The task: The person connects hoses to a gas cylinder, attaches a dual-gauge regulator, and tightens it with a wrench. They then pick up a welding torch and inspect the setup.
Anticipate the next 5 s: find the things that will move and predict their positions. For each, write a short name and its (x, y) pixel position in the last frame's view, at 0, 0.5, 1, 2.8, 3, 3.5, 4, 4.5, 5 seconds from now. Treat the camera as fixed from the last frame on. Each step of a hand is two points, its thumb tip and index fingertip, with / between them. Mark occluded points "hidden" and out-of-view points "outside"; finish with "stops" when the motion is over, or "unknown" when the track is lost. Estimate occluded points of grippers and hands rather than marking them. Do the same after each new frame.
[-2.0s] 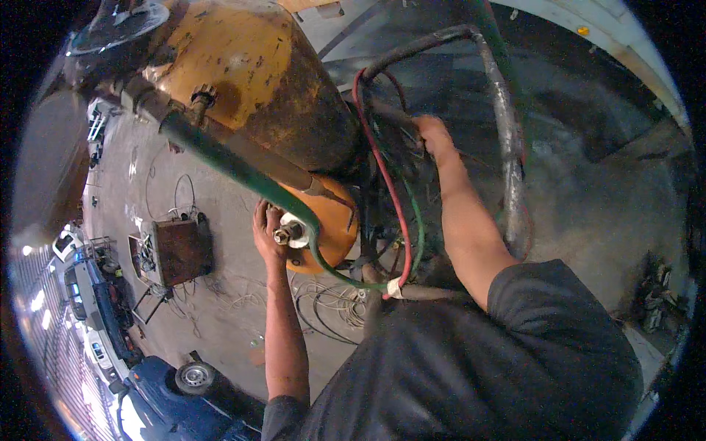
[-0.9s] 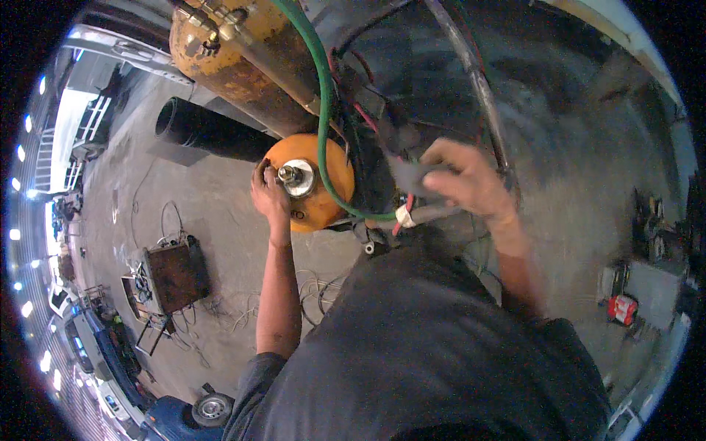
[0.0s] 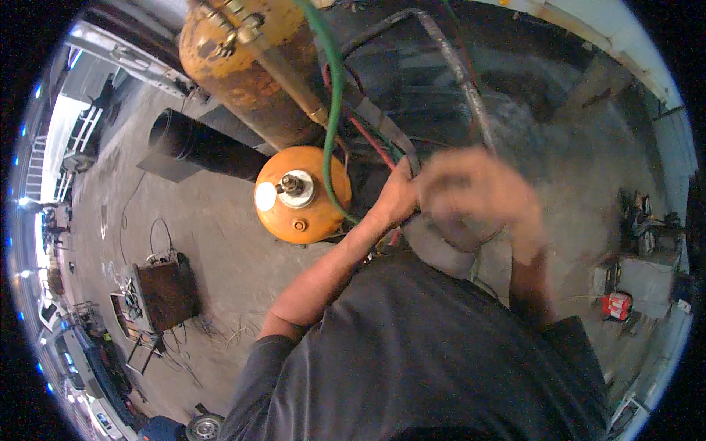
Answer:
black rubber strap: (406, 154) (398, 111) (391, 99) (404, 184) (402, 184) (406, 181) (406, 190) (412, 193) (406, 191)
left hand: (432, 175)/(426, 163) (426, 176)/(415, 160) (388, 153)/(395, 153) (384, 303)/(377, 298) (384, 306)/(376, 302) (382, 301)/(376, 297) (361, 260)/(355, 254) (357, 263)/(356, 255) (390, 228)/(389, 217)
right hand: (435, 208)/(423, 190) (408, 119)/(409, 118) (415, 110)/(418, 110) (371, 162)/(368, 161) (370, 164)/(368, 162) (378, 176)/(373, 174) (382, 212)/(380, 212) (367, 175)/(364, 181) (376, 145)/(371, 151)

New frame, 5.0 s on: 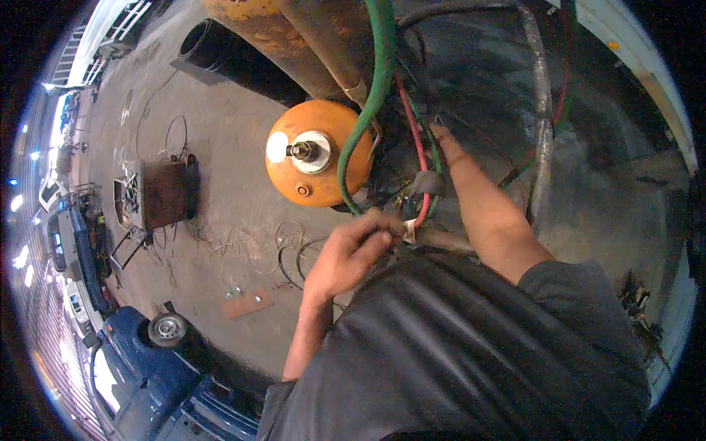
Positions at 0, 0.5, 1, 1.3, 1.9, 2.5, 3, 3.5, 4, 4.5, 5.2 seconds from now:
black rubber strap: (428, 183) (427, 180) (419, 176) (421, 164) (422, 153) (429, 163) (438, 106) (451, 113) (393, 118) (390, 127) hidden
left hand: (390, 238)/(394, 223) (412, 165)/(391, 146) (398, 133)/(391, 126) (404, 113)/(398, 104) (402, 145)/(399, 149) (427, 183)/(414, 172) (447, 116)/(437, 107) (445, 116)/(431, 95) (346, 272)/(347, 247) (350, 267)/(347, 249) (351, 272)/(346, 262)
right hand: (416, 123)/(408, 127) (410, 132)/(406, 137) (415, 141)/(414, 141) (417, 131)/(409, 131) (408, 113)/(411, 109) (440, 123)/(446, 124) (445, 89)/(457, 92) (448, 92)/(439, 100) (394, 115)/(401, 105) (380, 105)/(387, 105) (394, 98)/(401, 99)

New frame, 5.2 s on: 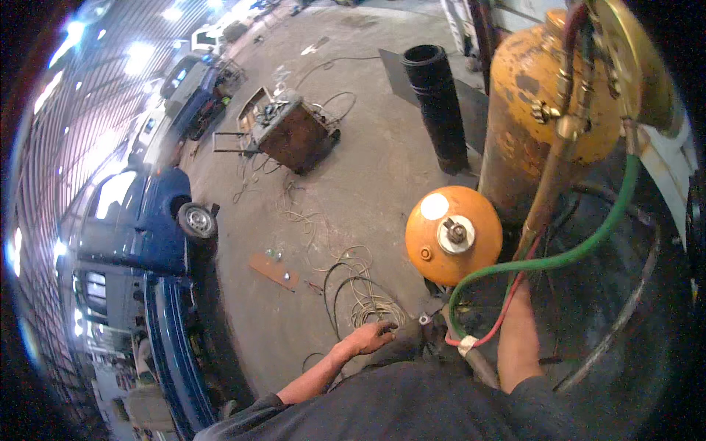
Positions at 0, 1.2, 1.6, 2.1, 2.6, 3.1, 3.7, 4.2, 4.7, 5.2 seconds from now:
black rubber strap: hidden hidden hidden (465, 287) (444, 307) (477, 324) (459, 317) (415, 295) (457, 315) (448, 309)
left hand: (393, 336)/(394, 326) (375, 334)/(376, 325) (370, 340)/(372, 331) (419, 324)/(419, 314) (429, 328)/(430, 322) (481, 305)/(475, 305) (456, 294)/(461, 302) (388, 302)/(390, 299) (439, 334)/(440, 329) (454, 318)/(458, 312)
right hand: (523, 234)/(526, 237) (487, 326)/(490, 326) (499, 270)/(501, 270) (472, 304)/(468, 299) (462, 309)/(459, 323) (485, 327)/(482, 323) (539, 327)/(546, 324) (519, 334)/(535, 325) (423, 381)/(427, 376) (458, 328)/(459, 320)

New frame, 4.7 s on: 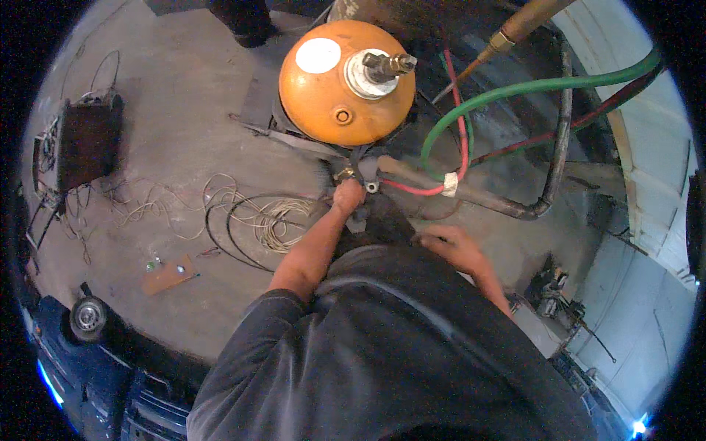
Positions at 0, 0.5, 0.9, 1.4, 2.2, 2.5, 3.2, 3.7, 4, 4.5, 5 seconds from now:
black rubber strap: (364, 163) (358, 164) (358, 163) (384, 142) (418, 155) (422, 146) (363, 137) (359, 143) (357, 145) (400, 147) (398, 142)
left hand: (362, 191)/(357, 187) (360, 168)/(359, 160) (384, 151)/(385, 150) (374, 178)/(371, 179) (353, 146)/(340, 152) (358, 148)/(348, 152) (362, 148)/(349, 150) (338, 147)/(332, 151) (338, 146)/(332, 147) (356, 154)/(351, 148) (381, 160)/(375, 140)
right hand: (424, 246)/(420, 239) (396, 174)/(388, 166) (406, 153)/(396, 163) (410, 128)/(407, 127) (442, 136)/(439, 142) (460, 123)/(455, 121) (363, 141)/(357, 141) (360, 136)/(351, 137) (364, 143)/(356, 143) (410, 143)/(392, 145) (393, 155)/(383, 149)

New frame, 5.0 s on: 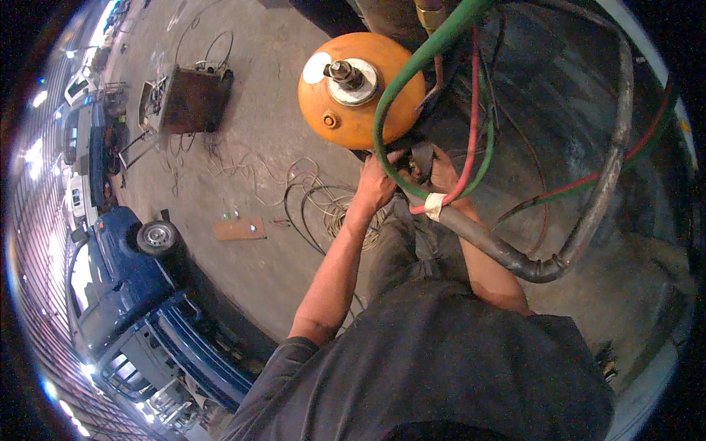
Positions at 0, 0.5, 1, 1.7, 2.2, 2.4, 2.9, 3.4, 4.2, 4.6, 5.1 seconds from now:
black rubber strap: (421, 157) (419, 152) (418, 154) (420, 142) (400, 162) (395, 169) stops
brass dual-gauge regulator: hidden hidden hidden hidden hidden hidden (401, 192) (397, 190) (399, 194) (397, 197) (341, 220)
red gas hose: (472, 143) (472, 143) (472, 143) (472, 143) (472, 143) (472, 143) (475, 175) (473, 172) (475, 159) (473, 163) (351, 214)
left hand: (404, 173)/(403, 151) (392, 143)/(397, 147) (388, 157)/(387, 161) (389, 164)/(378, 162) (390, 189)/(382, 187) (370, 180)/(382, 187) (411, 175)/(411, 186) (408, 172)/(418, 184) (399, 207)/(405, 201) (397, 205)/(397, 197) (332, 213)/(336, 204)
right hand: (415, 170)/(409, 162) (418, 157)/(410, 149) (411, 187)/(413, 161) (449, 122)/(445, 127) (456, 168)/(445, 177) (461, 172)/(447, 182) (432, 236)/(410, 236) (414, 229)/(392, 225) (436, 227)/(429, 226) (428, 244)/(433, 243) (354, 234)/(352, 221)

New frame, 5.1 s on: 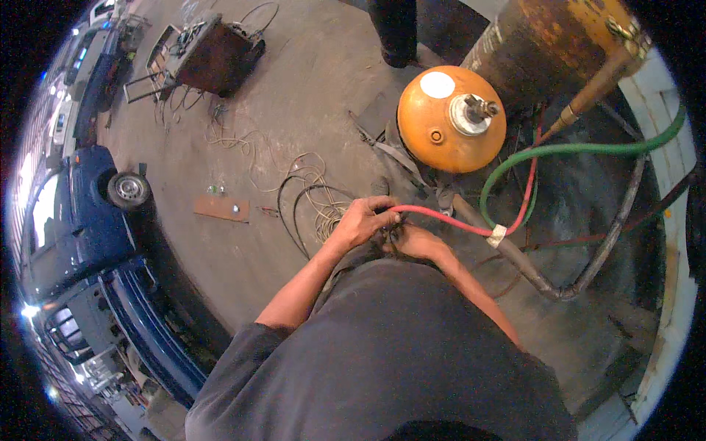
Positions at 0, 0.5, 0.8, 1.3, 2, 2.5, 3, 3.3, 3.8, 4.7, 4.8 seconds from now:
brass dual-gauge regulator: (390, 226) (330, 173) (325, 129) (340, 135) outside (381, 54) (393, 79) (384, 82) (407, 57) (424, 84) (420, 82)
red gas hose: (458, 224) (400, 194) (379, 149) (413, 169) (375, 119) (435, 160) (431, 126) (399, 128) (424, 149) (438, 166) (436, 164)
left hand: (398, 217)/(398, 210) (312, 189)/(326, 194) (335, 154)/(363, 168) (355, 131)/(364, 124) (336, 17)/(345, 13) (382, 55)/(401, 37) (356, 65)/(396, 40) (368, 71)/(379, 87) (387, 45)/(398, 60) (405, 69)/(408, 75) (404, 68)/(404, 75)
right hand: (393, 242)/(390, 229) (348, 175)/(345, 165) (342, 141)/(340, 136) (359, 170)/(358, 153) (409, 221)/(416, 212) (382, 70)/(415, 58) (430, 75)/(430, 76) (415, 62)/(429, 61) (476, 80)/(489, 76) (493, 134)/(504, 127) (494, 135)/(504, 128)

